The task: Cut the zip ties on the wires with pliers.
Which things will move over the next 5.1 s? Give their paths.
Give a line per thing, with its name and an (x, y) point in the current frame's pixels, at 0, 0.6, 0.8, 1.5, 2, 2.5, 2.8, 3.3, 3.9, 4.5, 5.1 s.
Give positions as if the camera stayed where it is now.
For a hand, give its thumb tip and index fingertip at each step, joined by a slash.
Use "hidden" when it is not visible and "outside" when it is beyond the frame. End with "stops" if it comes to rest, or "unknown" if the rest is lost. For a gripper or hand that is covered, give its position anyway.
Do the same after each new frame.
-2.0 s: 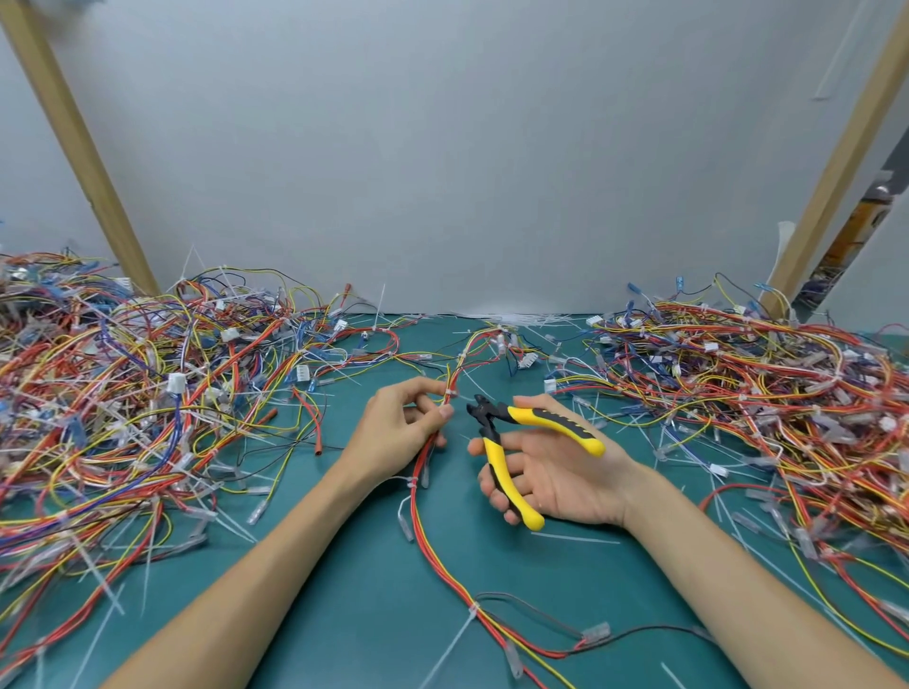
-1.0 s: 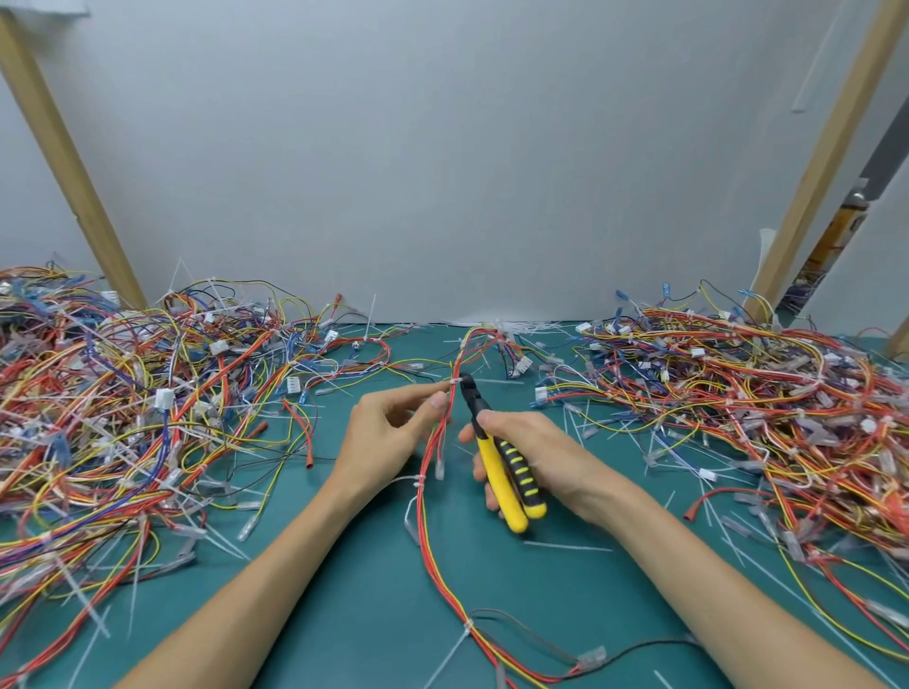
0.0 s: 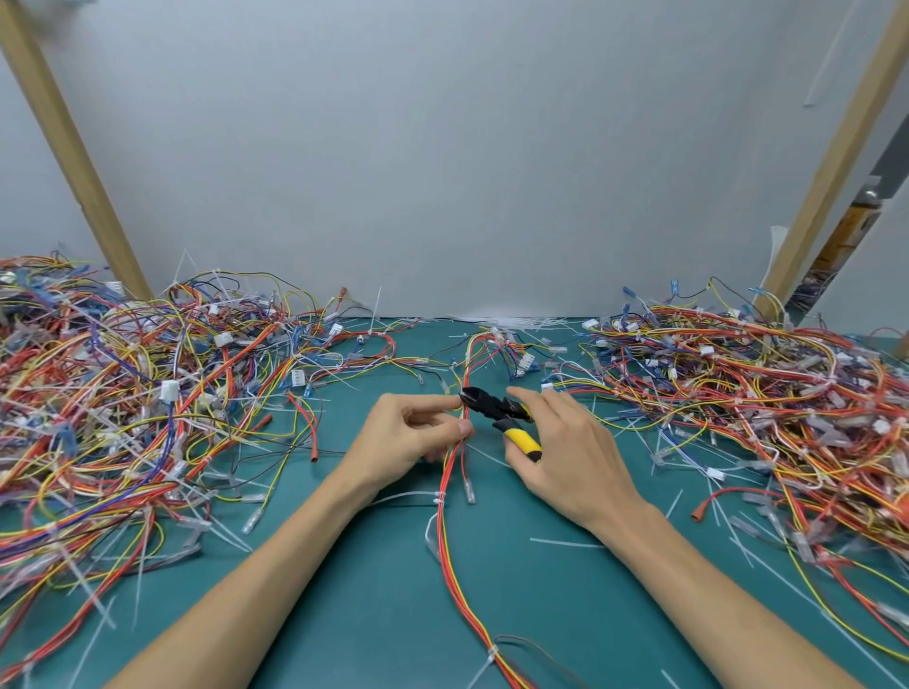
yellow and black cutting pliers: (514, 428) (511, 431) (511, 432) (516, 430) (514, 438) (514, 437) (522, 433) (524, 436) stops
red and yellow zip-tied wire harness: (442, 500) (439, 501) (437, 503) (433, 508) (436, 513) (437, 514) (438, 517) (438, 520) stops
left hand: (471, 425)/(471, 402) (461, 431)/(462, 412) (457, 434)/(462, 417) (462, 412)/(465, 421) (460, 425)/(456, 432) (460, 426)/(456, 434) (465, 430)/(459, 438) (468, 433)/(462, 440) stops
right hand: (505, 444)/(509, 395) (511, 448)/(512, 401) (512, 450)/(514, 410) (511, 447)/(516, 415) (510, 455)/(512, 416) (503, 446)/(510, 418) (514, 447)/(518, 420) (515, 438)/(541, 432) (514, 442)/(541, 439) stops

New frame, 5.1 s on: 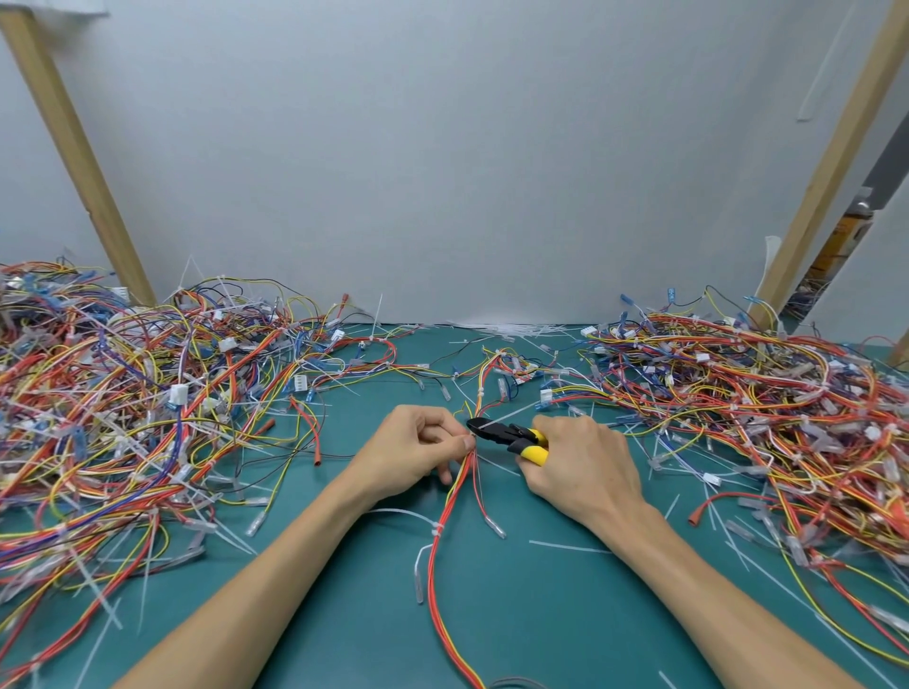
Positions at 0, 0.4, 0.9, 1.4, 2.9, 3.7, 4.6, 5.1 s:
yellow and black cutting pliers: (527, 445) (542, 427) (566, 391) (562, 387) (603, 397) (597, 399) (612, 389) (619, 389)
red and yellow zip-tied wire harness: (438, 528) (441, 519) (441, 513) (441, 512) (420, 450) (426, 458) (443, 480) (450, 492)
left hand: (472, 441)/(465, 450) (472, 432)/(466, 441) (468, 425)/(467, 431) (471, 425)/(469, 427) (430, 408)/(429, 357) (422, 410)/(453, 400) (454, 416)/(466, 458) (465, 470)/(473, 471)
right hand: (514, 447)/(542, 448) (528, 431)/(555, 434) (543, 433)/(593, 375) (538, 404)/(554, 390) (581, 402)/(573, 395) (573, 405)/(567, 394) (590, 379)/(593, 356) (584, 400)/(604, 377)

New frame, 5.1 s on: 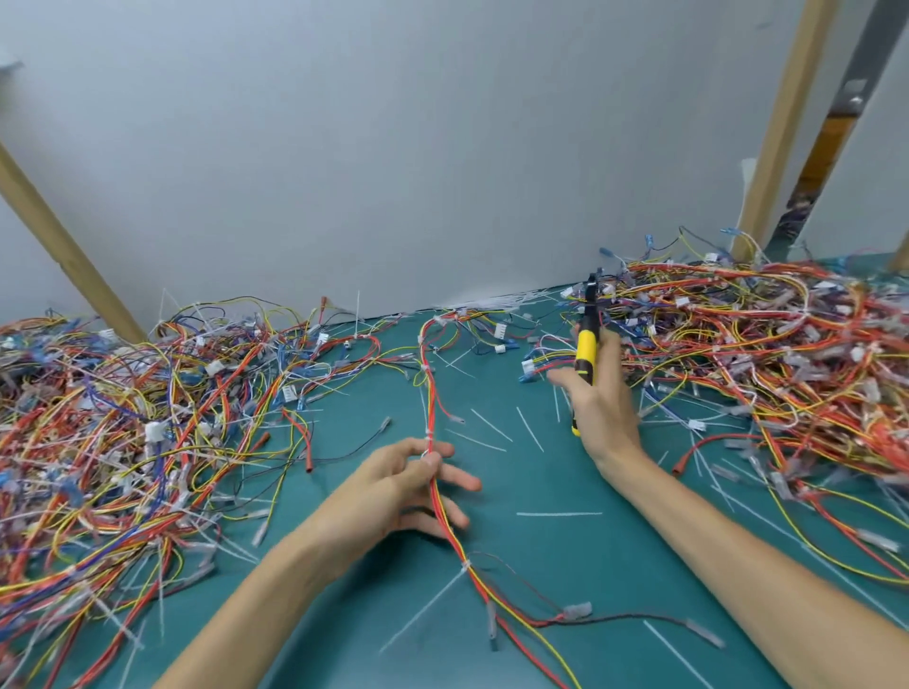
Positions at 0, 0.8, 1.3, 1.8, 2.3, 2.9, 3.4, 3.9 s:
yellow and black cutting pliers: (587, 349) (542, 375) (487, 424) stops
red and yellow zip-tied wire harness: (432, 476) (423, 459) (422, 466) (425, 467) (425, 465) (427, 460) (422, 453) (428, 450)
left hand: (442, 453)/(454, 452) (425, 411)/(443, 413) (412, 420)/(420, 437) (425, 421)/(425, 436) (425, 418)/(425, 430) (431, 425)/(430, 431) (431, 427)/(428, 443) (434, 425)/(445, 434)
right hand: (552, 367)/(573, 339) (526, 403)/(535, 384) (510, 468)/(496, 394) (504, 470)/(495, 392) (500, 469)/(491, 409) (503, 468)/(490, 397) (479, 465)/(490, 391) (482, 448)/(492, 407)

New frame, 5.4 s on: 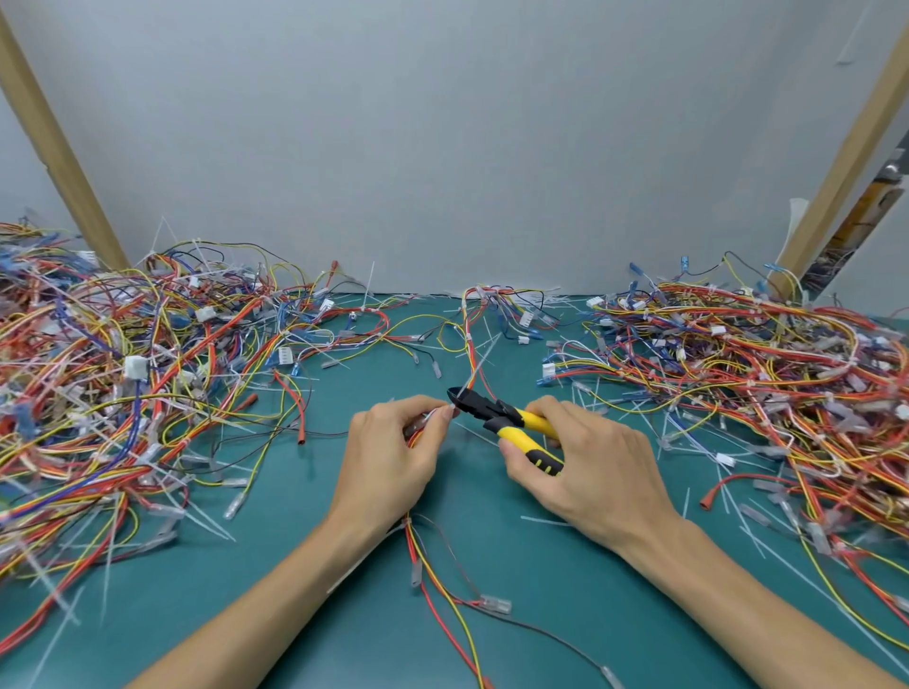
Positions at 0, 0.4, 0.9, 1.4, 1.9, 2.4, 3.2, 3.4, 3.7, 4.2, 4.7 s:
right hand: (505, 445)/(528, 432) (505, 445)/(522, 429) (505, 448)/(525, 434) (505, 452)/(527, 438) (506, 446)/(525, 429) (502, 447)/(525, 436) (506, 446)/(526, 436) (505, 448)/(526, 435) (504, 447)/(519, 416) (504, 445)/(525, 433) (505, 445)/(515, 416)

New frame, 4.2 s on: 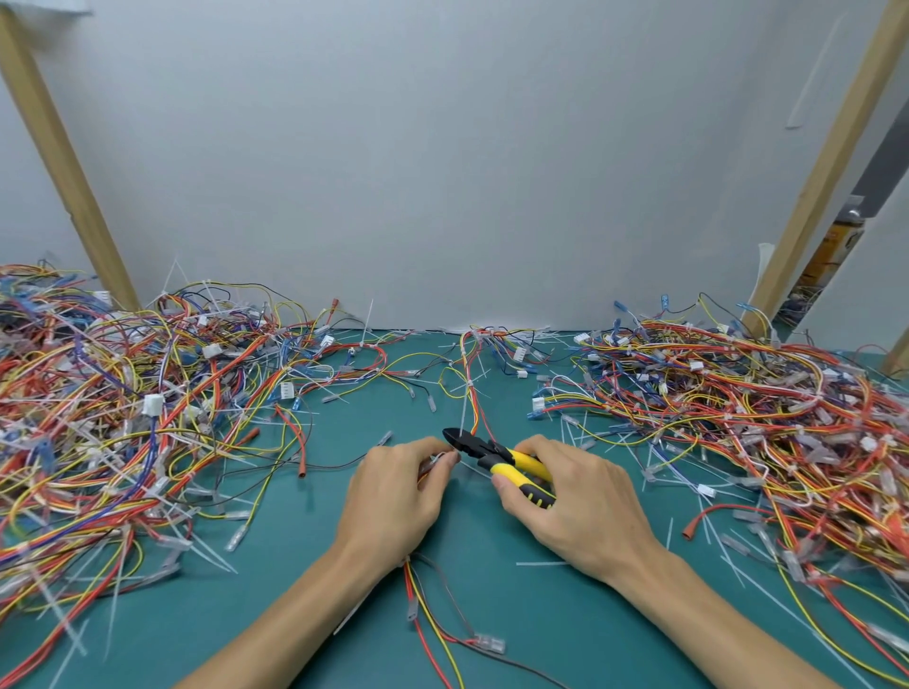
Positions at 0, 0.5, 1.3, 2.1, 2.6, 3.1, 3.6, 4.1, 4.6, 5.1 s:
yellow and black cutting pliers: (508, 465) (503, 462) (510, 466) (514, 470) (550, 431) (570, 411) (566, 414) (561, 420) (577, 405) (572, 405)
red and yellow zip-tied wire harness: (429, 466) (428, 467) (423, 464) (424, 467) (419, 470) (413, 433) (392, 459) (374, 444) (372, 454) (365, 454)
left hand: (452, 447)/(457, 459) (449, 448)/(448, 461) (441, 440)/(443, 456) (444, 444)/(446, 459) (428, 457)/(449, 408) (419, 429)/(411, 419) (421, 512)/(460, 504) (453, 467)/(460, 455) (455, 480)/(455, 478) (447, 469)/(439, 464)
right hand: (497, 480)/(516, 468) (498, 480)/(507, 451) (496, 482)/(518, 472) (501, 480)/(528, 484) (536, 435)/(554, 454) (568, 414)/(564, 438) (566, 414)/(564, 442) (554, 420)/(558, 446) (580, 406)/(566, 431) (572, 406)/(563, 425)

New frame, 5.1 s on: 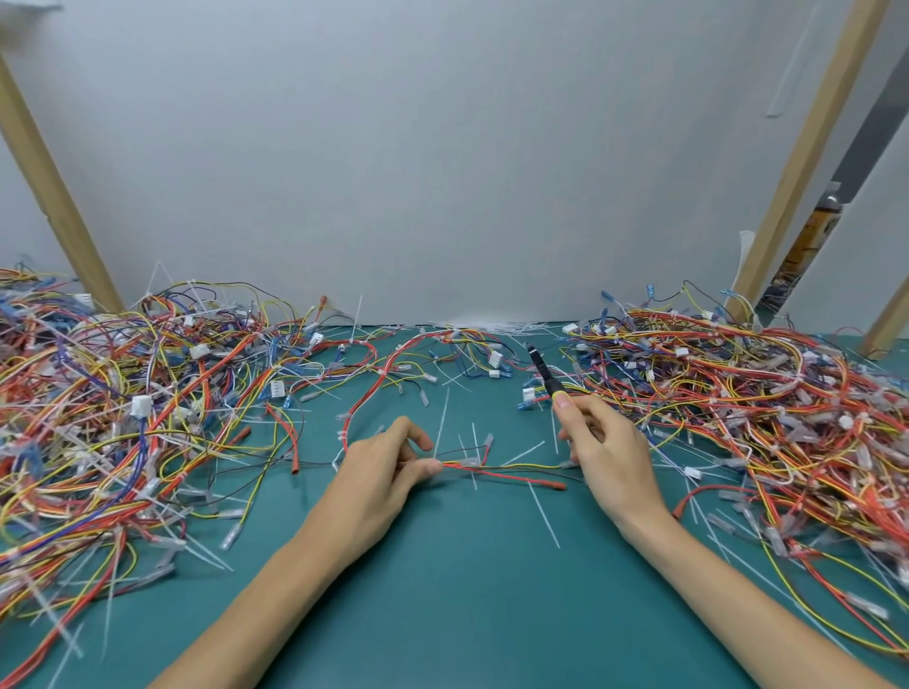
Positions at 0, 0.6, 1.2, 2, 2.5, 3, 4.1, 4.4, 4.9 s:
yellow and black cutting pliers: (558, 393) (544, 408) (494, 443) (488, 453) stops
red and yellow zip-tied wire harness: (355, 448) (376, 441) (339, 426) (339, 426) (340, 425) (343, 436) (345, 437) (343, 425) (339, 431)
left hand: (437, 460)/(429, 456) (441, 448)/(414, 477) (405, 430)/(409, 451) (419, 439)/(418, 449) (421, 441)/(417, 453) (423, 442)/(426, 445) (420, 436)/(412, 460) (402, 422)/(399, 453) (414, 435)/(406, 460)
right hand: (558, 394)/(551, 414) (541, 410)/(546, 431) (491, 462)/(506, 424) (485, 470)/(490, 437) (483, 478)/(500, 462) (485, 473)/(501, 463) (483, 460)/(496, 442) (489, 462)/(498, 448) (482, 465)/(504, 431)

